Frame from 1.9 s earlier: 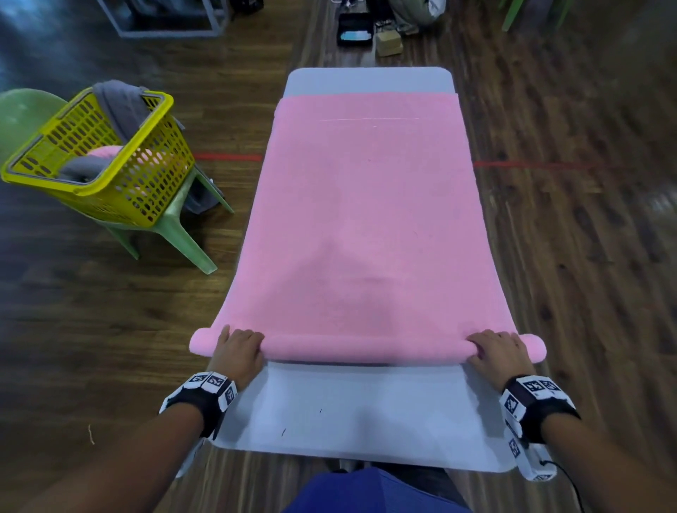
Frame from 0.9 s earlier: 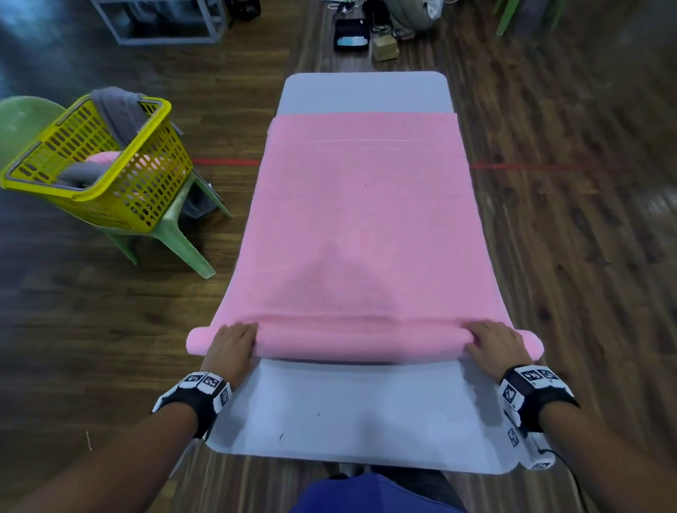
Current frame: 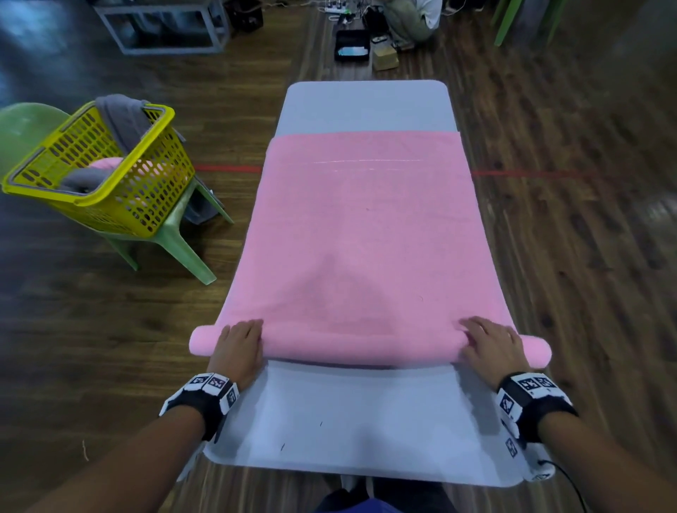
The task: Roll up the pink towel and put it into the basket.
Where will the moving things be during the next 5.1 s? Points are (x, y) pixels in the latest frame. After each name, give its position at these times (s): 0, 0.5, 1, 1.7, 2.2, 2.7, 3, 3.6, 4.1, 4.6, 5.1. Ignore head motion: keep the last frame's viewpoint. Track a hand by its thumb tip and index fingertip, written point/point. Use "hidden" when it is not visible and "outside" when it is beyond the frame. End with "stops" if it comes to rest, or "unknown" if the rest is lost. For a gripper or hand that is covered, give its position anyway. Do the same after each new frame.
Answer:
pink towel: (367, 252) (365, 251) (364, 254) (365, 271) (365, 271) (364, 272) (364, 279) (364, 285) (363, 291) (363, 296) (363, 301)
left hand: (261, 347)/(260, 329) (263, 344)/(259, 335) (264, 353)/(260, 329) (258, 363)/(258, 351) (259, 344)/(261, 331) (259, 333)/(263, 314) (261, 357)/(263, 338) (258, 330)/(260, 318) (261, 326)/(260, 309) (261, 325)/(260, 305) (266, 328)/(262, 305)
right hand: (463, 346)/(457, 325) (456, 343)/(456, 329) (456, 353)/(453, 329) (463, 367)/(456, 347) (462, 344)/(454, 323) (459, 341)/(453, 318) (459, 361)/(451, 336) (458, 343)/(451, 322) (460, 335)/(457, 315) (460, 331)/(456, 311) (452, 328)/(452, 311)

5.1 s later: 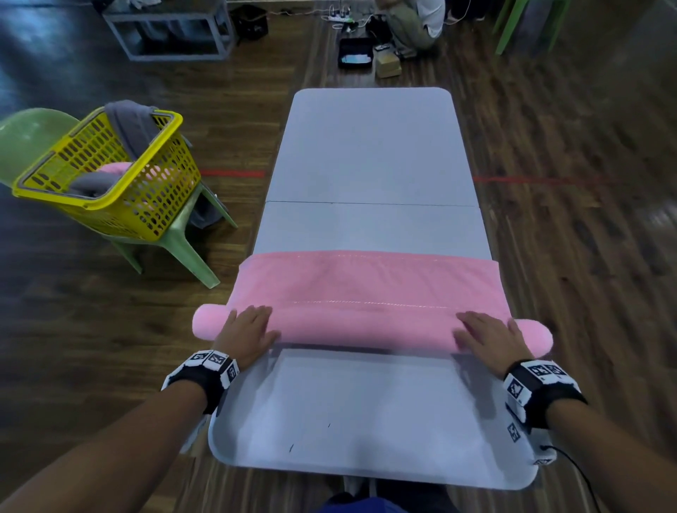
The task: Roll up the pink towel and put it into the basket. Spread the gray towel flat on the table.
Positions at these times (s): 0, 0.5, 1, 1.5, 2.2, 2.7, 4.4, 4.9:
pink towel: (370, 306) (371, 311) (374, 328) (372, 321) (365, 327) hidden hidden (79, 164)
left hand: (275, 332)/(270, 309) (277, 341)/(274, 313) (271, 346)/(273, 323) (278, 324)/(268, 321) (338, 407)/(336, 382) unknown
right hand: (459, 334)/(459, 316) (449, 348)/(453, 317) (455, 359)/(449, 326) (452, 341)/(453, 316) (337, 356)/(395, 316) unknown

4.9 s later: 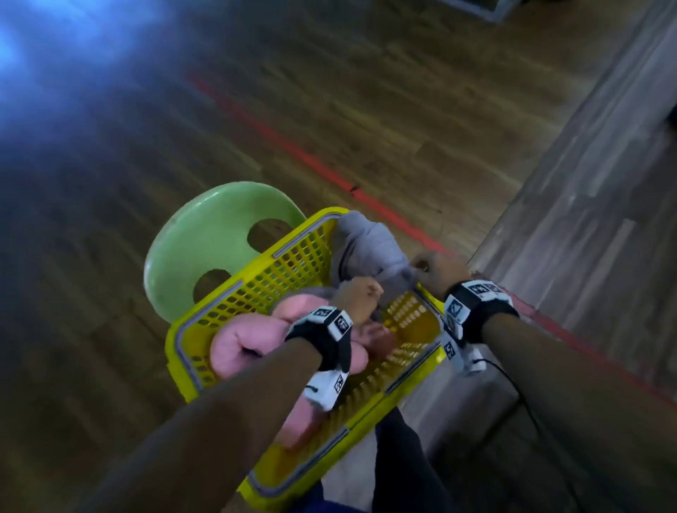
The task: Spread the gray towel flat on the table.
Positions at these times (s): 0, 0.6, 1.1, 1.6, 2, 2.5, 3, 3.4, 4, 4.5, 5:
gray towel: (370, 257) (370, 262) (376, 267) (527, 219) outside outside outside outside outside outside outside
left hand: (375, 292)/(381, 295) (343, 240)/(336, 233) (358, 224)/(354, 228) (673, 75)/(676, 56) unknown
right hand: (410, 271)/(412, 271) (375, 224)/(369, 217) (371, 219)/(369, 218) (673, 121)/outside unknown

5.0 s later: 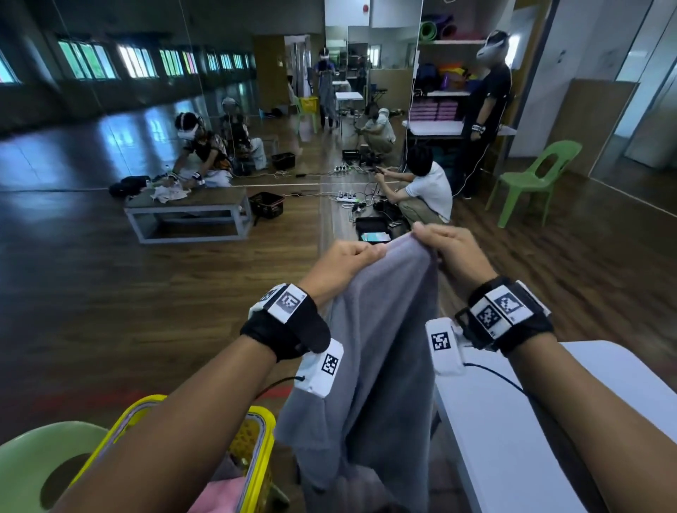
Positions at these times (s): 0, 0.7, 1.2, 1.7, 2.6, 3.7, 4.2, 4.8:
gray towel: (376, 376) (368, 362) (358, 364) (358, 356) (344, 362) (346, 362) (429, 253) (541, 356)
left hand: (385, 249)/(380, 269) (356, 242)/(359, 237) (364, 241)/(363, 249) (356, 265)/(343, 276) (339, 262)/(346, 271) (360, 259)/(348, 278) (415, 190)/(414, 196) (561, 393)/(542, 407)
right hand: (414, 225)/(411, 247) (373, 252)/(372, 263) (368, 254)/(368, 268) (395, 232)/(386, 240) (358, 239)/(366, 264) (359, 272)/(355, 277) (459, 171)/(466, 179) (615, 392)/(629, 412)

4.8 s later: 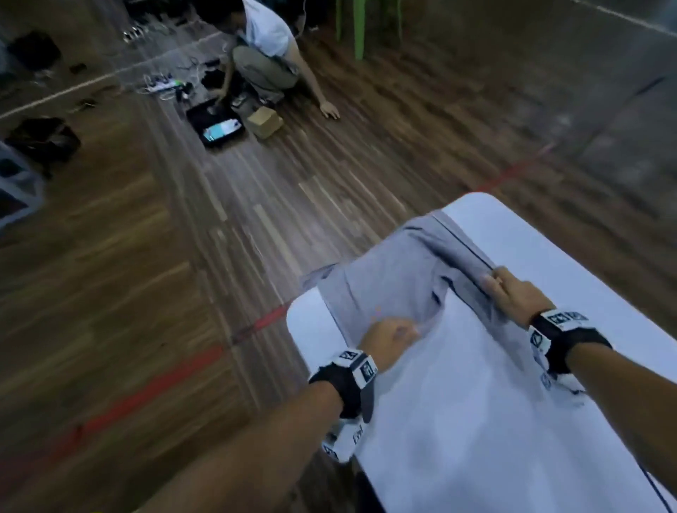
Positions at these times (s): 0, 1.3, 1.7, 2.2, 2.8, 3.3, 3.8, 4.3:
gray towel: (402, 275) outside outside outside outside outside outside outside
left hand: (427, 333)/(413, 349) outside outside outside outside outside outside outside
right hand: (484, 284)/(500, 295) outside outside outside outside outside outside outside

